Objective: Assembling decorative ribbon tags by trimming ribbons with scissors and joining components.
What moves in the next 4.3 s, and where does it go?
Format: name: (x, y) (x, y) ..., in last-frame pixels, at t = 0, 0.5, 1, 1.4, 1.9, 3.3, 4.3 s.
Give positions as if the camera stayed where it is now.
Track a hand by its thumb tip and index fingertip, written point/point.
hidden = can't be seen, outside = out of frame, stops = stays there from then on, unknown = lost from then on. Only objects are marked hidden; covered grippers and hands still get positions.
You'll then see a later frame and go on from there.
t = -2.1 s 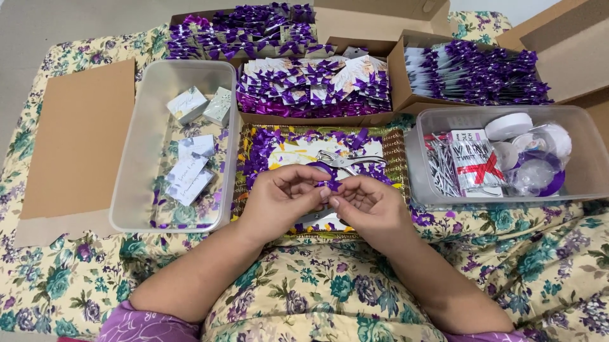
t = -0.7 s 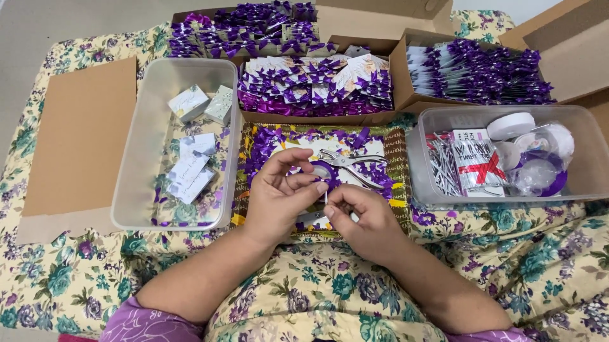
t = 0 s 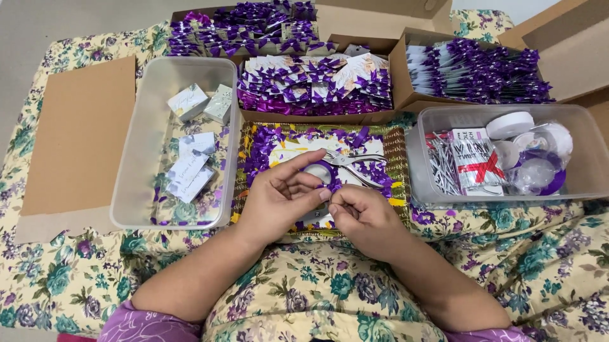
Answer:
left hand: (327, 198)/(322, 155) (327, 193)/(318, 158) (314, 180)/(317, 150) (327, 190)/(320, 153) (333, 198)/(322, 168) (329, 193)/(332, 186) (322, 187)/(328, 181)
right hand: (335, 212)/(341, 224) (333, 214)/(339, 228) (340, 204)/(348, 221) (336, 192)/(334, 173) (339, 195)/(338, 191) (342, 190)/(339, 186) (342, 190)/(332, 191)

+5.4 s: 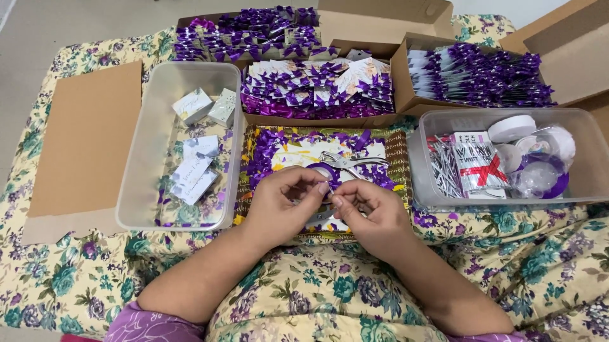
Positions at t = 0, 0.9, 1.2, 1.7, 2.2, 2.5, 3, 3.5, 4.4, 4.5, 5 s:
purple ribbon bow with silver twist tie: (329, 193) (337, 198) (331, 199) (341, 195) (344, 200) (343, 201) (342, 188) (343, 190) (340, 188) (338, 191) (336, 195)
left hand: (325, 190)/(328, 185) (329, 200)/(331, 196) (328, 200)/(331, 197) (333, 197)/(336, 193) (338, 200)/(340, 190) (341, 208)/(339, 193) (330, 191)/(333, 188) (332, 190)/(336, 186) (334, 191)/(336, 181) (329, 189)/(334, 185) (329, 193)/(331, 193)
right hand: (338, 198)/(331, 199) (344, 192)/(339, 195) (341, 195)/(336, 199) (351, 199)/(347, 196) (349, 195)/(345, 193) (347, 196)/(343, 195) (347, 196)/(344, 188) (338, 203)/(335, 200) (341, 203)/(339, 203) (345, 203)/(344, 200) (342, 210)/(335, 210)

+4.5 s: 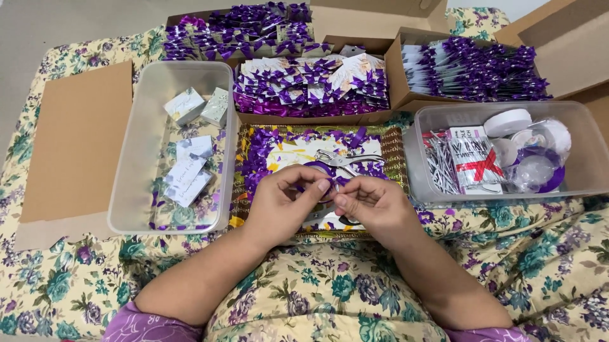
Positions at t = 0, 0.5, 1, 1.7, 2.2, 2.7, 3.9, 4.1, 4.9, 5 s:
purple ribbon bow with silver twist tie: (332, 187) (331, 192) (345, 200) (338, 195) (334, 189) (339, 190) (333, 196) stops
left hand: (323, 186)/(328, 182) (324, 189)/(325, 190) (335, 206)/(340, 203) (333, 200)/(334, 192) (329, 194)/(331, 182) (330, 197)/(331, 189) (320, 196)/(319, 192) (322, 198)/(322, 193) (326, 183)/(327, 185) (329, 183)/(330, 185)
right hand: (339, 200)/(339, 196) (336, 206)/(330, 207) (352, 192)/(343, 189) (338, 193)/(336, 197) (341, 193)/(339, 203) (336, 197)/(336, 194) (337, 203)/(337, 189) (345, 195)/(342, 194) (338, 195)/(337, 201) (338, 196)/(337, 206)

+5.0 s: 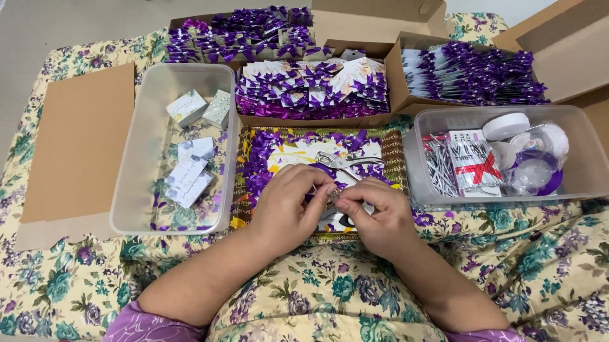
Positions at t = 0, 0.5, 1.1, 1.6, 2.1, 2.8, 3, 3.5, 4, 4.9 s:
purple ribbon bow with silver twist tie: (334, 191) (334, 190) (334, 187) (336, 195) (351, 202) (343, 197) (344, 194) (345, 193) (345, 196) hidden
left hand: (331, 183)/(331, 185) (329, 184)/(332, 184) (328, 185)/(330, 184) (328, 196)/(332, 199) (338, 200)/(345, 197) (333, 199)/(338, 196) (335, 196)/(337, 191) (334, 193)/(336, 192) (337, 196)/(342, 195) (197, 199)/(190, 183)
right hand: (339, 196)/(338, 206) (339, 196)/(335, 204) (343, 197)/(337, 202) (346, 207)/(337, 208) (348, 198)/(342, 191) (345, 207)/(343, 219) (349, 205)/(342, 218) (343, 199)/(347, 212) (341, 202)/(347, 222) (347, 229)/(344, 202)

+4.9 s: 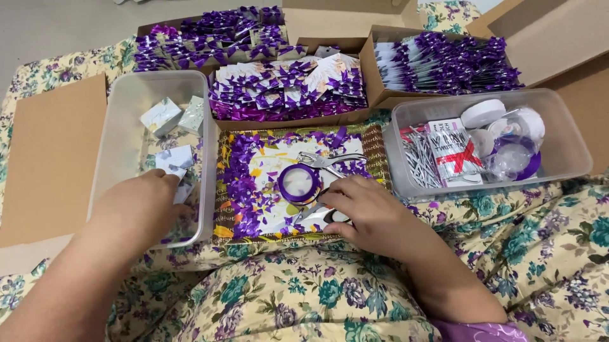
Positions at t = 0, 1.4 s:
left hand: (176, 211)/(168, 195) (161, 175)/(159, 167)
right hand: (329, 230)/(323, 203) (336, 178)/(339, 150)

